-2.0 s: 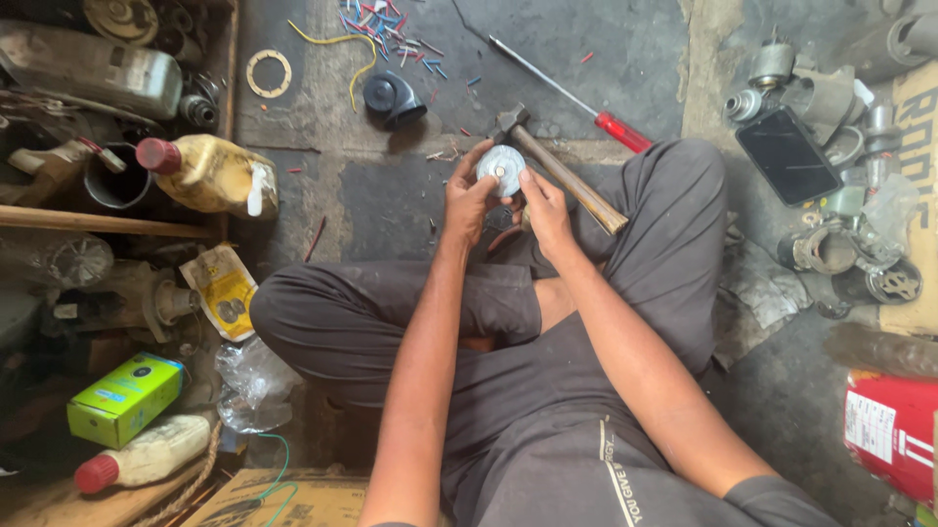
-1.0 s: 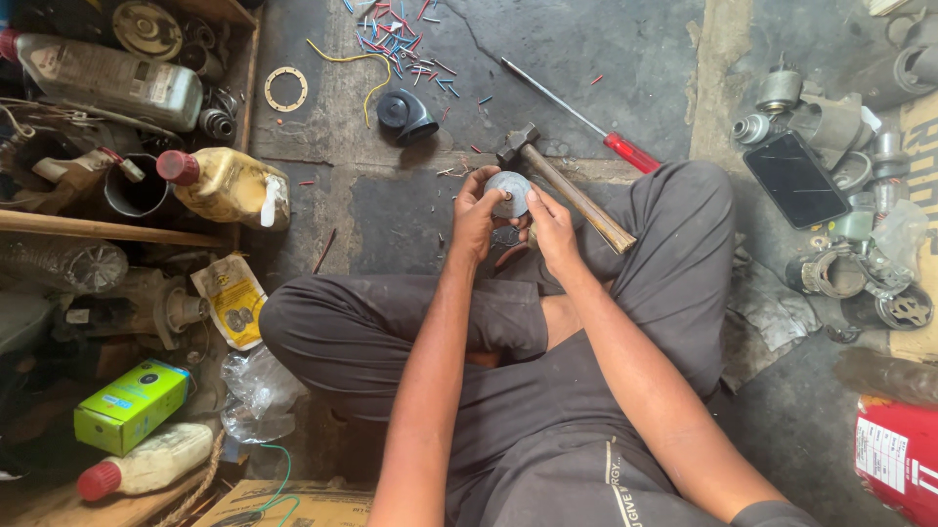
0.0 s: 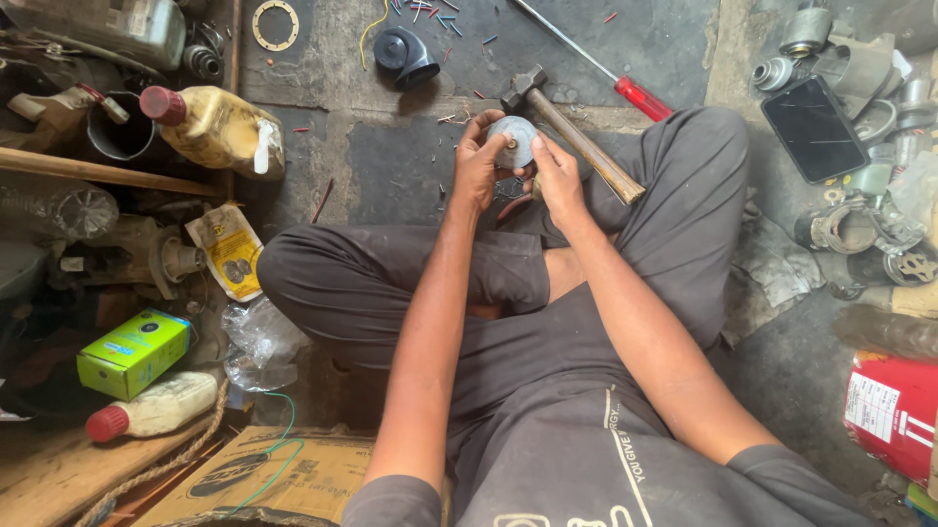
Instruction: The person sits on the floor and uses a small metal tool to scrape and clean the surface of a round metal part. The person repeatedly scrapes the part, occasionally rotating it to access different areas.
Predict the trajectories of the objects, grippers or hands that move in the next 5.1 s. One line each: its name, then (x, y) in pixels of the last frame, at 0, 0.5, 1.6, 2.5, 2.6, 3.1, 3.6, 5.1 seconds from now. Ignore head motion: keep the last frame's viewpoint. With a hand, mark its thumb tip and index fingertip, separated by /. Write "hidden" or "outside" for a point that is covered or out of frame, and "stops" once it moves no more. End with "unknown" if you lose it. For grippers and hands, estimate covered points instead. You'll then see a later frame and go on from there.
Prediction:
round silver metal disc part: (513, 142) (498, 134) (519, 151) (516, 149) (516, 153) (513, 154) (514, 154) (522, 159)
small metal scraper with pale handle: hidden (542, 151) (535, 193) (536, 179) (537, 187) (537, 186) (533, 182) (529, 181)
left hand: (505, 138)/(500, 114) (482, 123)/(485, 107) (495, 134)/(518, 135) (490, 137)/(512, 138) (490, 136)/(512, 139) (489, 139)/(511, 139) (490, 138)/(512, 140) (500, 139)/(516, 141)
right hand: (535, 140)/(522, 129) (536, 159)/(546, 117) (525, 186)/(520, 175) (529, 180)/(524, 170) (528, 184)/(524, 173) (529, 183)/(523, 171) stops

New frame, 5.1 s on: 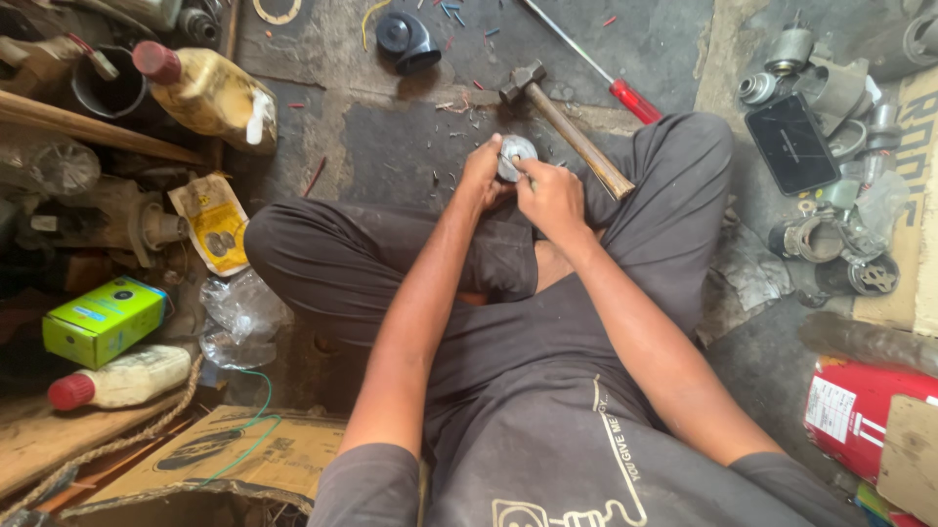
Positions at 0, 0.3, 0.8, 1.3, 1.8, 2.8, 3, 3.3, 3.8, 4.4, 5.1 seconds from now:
round silver metal disc part: (516, 157) (521, 157) (521, 155) (519, 157) (512, 156) (517, 159) (513, 156) (510, 154) (513, 149) (502, 137) (499, 138)
small metal scraper with pale handle: (525, 174) (531, 167) (526, 166) (523, 166) (524, 158) (529, 161) (526, 152) (523, 152) (525, 154) (521, 166) (521, 158)
left hand: (496, 135)/(511, 138) (518, 155)/(521, 137) (524, 171)/(508, 135) (521, 164)/(508, 138) (522, 162)/(509, 139) (531, 172)/(509, 138) (535, 179)/(513, 145) (534, 174)/(511, 142) (524, 163)/(507, 133) (515, 161)/(485, 120) (512, 162)/(480, 118)

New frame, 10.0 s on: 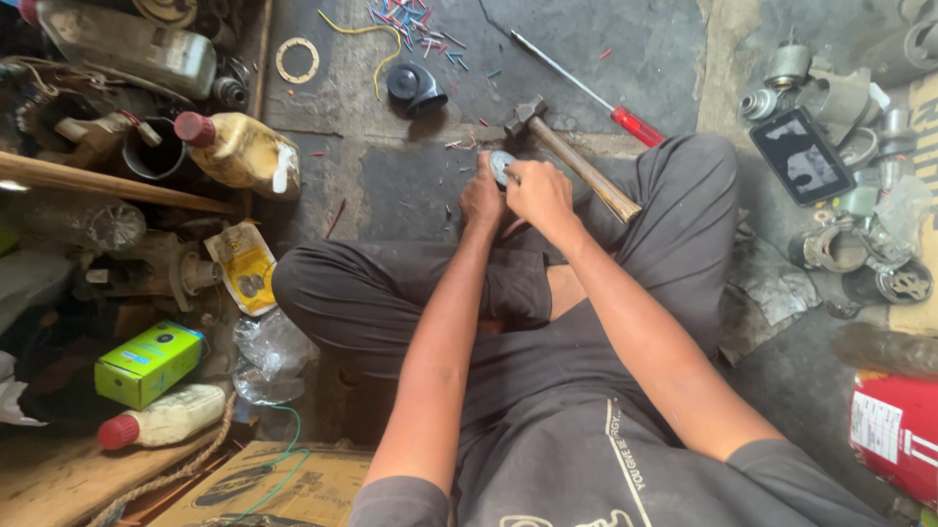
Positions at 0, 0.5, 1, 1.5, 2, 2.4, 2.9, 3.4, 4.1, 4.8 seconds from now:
small metal scraper with pale handle: (511, 176) (516, 180) (513, 183) (509, 194) (517, 197) (528, 188) (526, 195) (538, 189) (534, 190) (530, 180)
right hand: (515, 182)/(508, 173) (517, 182)/(510, 173) (507, 184)/(504, 172) (511, 192)/(505, 184) (514, 198)/(511, 187) (521, 192)/(520, 186) (523, 197)/(522, 189) (536, 193)/(539, 186) (535, 190)/(534, 184) (531, 185)/(532, 183)

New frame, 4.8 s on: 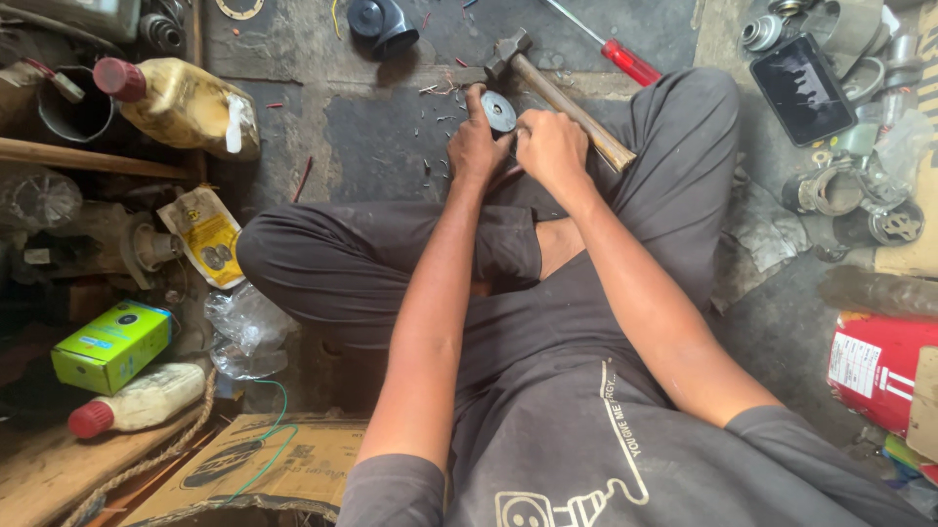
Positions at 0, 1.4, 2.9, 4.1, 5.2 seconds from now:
round silver metal disc part: (497, 111) (497, 106) (508, 158) stops
small metal scraper with pale handle: (520, 130) (561, 179) (531, 191) (534, 168) (525, 176)
left hand: (515, 136)/(478, 89) (506, 105)/(485, 96) (443, 137)/(504, 131) (451, 134)/(508, 134) (450, 134)/(502, 135)
right hand: (521, 135)/(522, 133) (562, 159)/(562, 145) (521, 182)/(520, 173) (530, 166)/(529, 156) (518, 170)/(520, 161)

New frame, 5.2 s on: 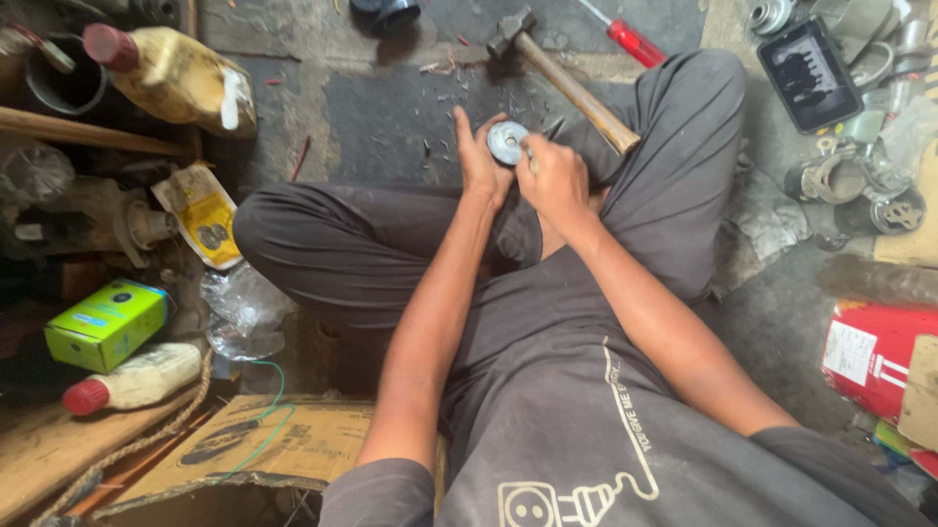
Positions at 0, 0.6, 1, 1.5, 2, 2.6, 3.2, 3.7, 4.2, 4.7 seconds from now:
round silver metal disc part: (509, 142) (507, 135) (505, 135) (507, 138) (506, 139) (506, 143) (502, 144) (500, 140) (489, 122) (491, 133)
small metal scraper with pale handle: (528, 155) (526, 154) (526, 156) (536, 148) (531, 155) (529, 158) (530, 156) (530, 153) (549, 146) (550, 154)
left hand: (451, 110)/(503, 113) (449, 110)/(503, 107) (450, 111)/(500, 105) (472, 108)/(502, 106) (469, 106)/(503, 108) (464, 106)/(499, 110) (461, 109)/(497, 112) (465, 112)/(494, 112) (490, 115)/(488, 110) (490, 122)/(487, 118)
right hand: (520, 149)/(523, 139) (518, 149)/(518, 138) (520, 150)/(520, 138) (527, 143)/(528, 133) (524, 148)/(525, 137) (524, 149)/(524, 139) (523, 151)/(525, 141) (525, 152)/(528, 144) (542, 145)/(546, 133) (540, 152)/(543, 135)

